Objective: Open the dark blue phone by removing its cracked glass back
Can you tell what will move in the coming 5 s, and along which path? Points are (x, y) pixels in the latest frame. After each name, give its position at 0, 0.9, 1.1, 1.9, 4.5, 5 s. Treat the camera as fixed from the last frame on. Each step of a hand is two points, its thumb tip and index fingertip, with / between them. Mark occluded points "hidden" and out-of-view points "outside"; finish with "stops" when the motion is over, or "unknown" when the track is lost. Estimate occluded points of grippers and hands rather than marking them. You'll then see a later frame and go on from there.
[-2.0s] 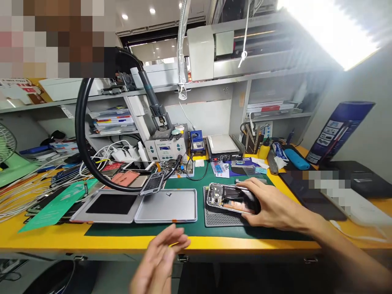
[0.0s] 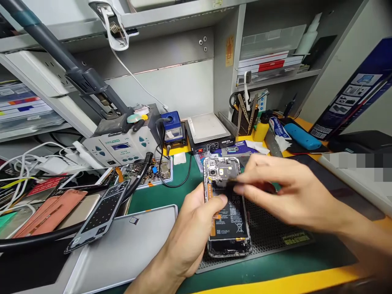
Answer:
opened phone with exposed battery: (226, 207) (231, 233) (237, 219) (232, 217) (235, 217) (234, 214)
silver and green precision screwdriver: hidden (290, 149) (265, 162) (284, 168) (263, 209) (266, 204)
left hand: (229, 196)/(232, 177) (234, 222)/(238, 206) (241, 243)/(236, 186) (230, 238)/(232, 199) (227, 233)/(232, 213) (224, 234)/(231, 217)
right hand: (240, 189)/(236, 192) (278, 155)/(271, 156) (266, 162)/(250, 142) (275, 180)/(282, 138) (261, 220)/(263, 207) unknown

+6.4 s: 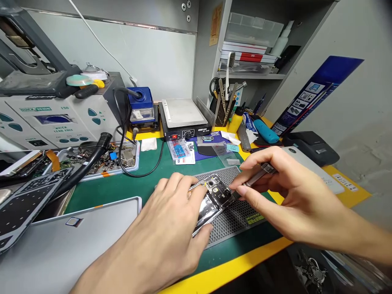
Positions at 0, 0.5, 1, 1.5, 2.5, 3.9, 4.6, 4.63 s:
opened phone with exposed battery: (206, 206) (204, 206) (204, 206) (222, 196) (225, 189) (222, 188) stops
silver and green precision screwdriver: (252, 179) (248, 182) (246, 175) (277, 179) (247, 169) (254, 174) stops
left hand: (202, 219)/(207, 199) (202, 219)/(208, 200) (203, 219)/(211, 197) (217, 206)/(224, 202) (227, 203)/(227, 208) (226, 203)/(225, 210) (224, 204)/(225, 213) (224, 205)/(225, 215)
right hand: (242, 196)/(243, 172) (246, 199)/(242, 178) (248, 189)/(244, 164) (273, 167)/(269, 141) (249, 185)/(235, 178) (251, 207)/(236, 207) stops

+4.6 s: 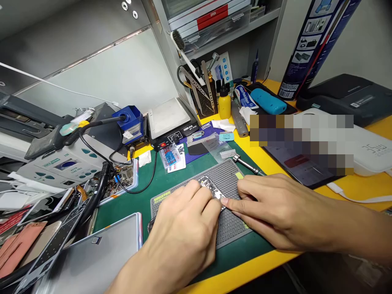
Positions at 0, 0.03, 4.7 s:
left hand: (210, 212)/(214, 221) (210, 212)/(213, 223) outside

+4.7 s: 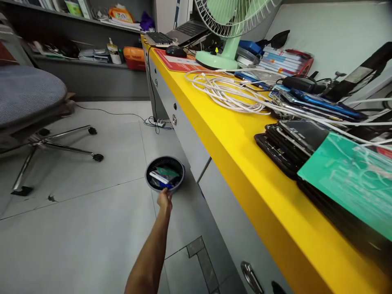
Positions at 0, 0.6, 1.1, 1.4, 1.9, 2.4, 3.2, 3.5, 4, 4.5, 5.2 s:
round dark waste bin: (165, 175) (182, 252) hidden hidden hidden hidden hidden hidden hidden hidden hidden
left hand: (165, 189)/(165, 190) (187, 232)/(183, 229) unknown

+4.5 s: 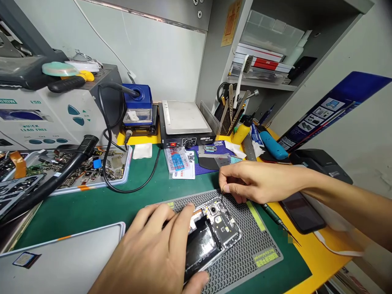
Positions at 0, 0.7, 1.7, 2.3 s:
left hand: (189, 259)/(193, 210) (187, 257)/(193, 212) (179, 257)/(191, 209) (184, 262)/(193, 211)
right hand: (227, 193)/(232, 194) (219, 181)/(227, 186) (229, 207)/(219, 211) (228, 206)/(241, 213)

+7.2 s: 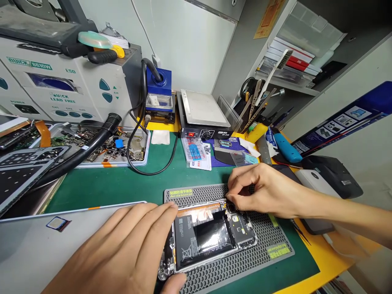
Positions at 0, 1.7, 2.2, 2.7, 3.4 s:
right hand: (234, 202)/(237, 210) (233, 203)/(238, 209) (237, 207)/(242, 212) (241, 201)/(236, 205) (239, 208)/(247, 215)

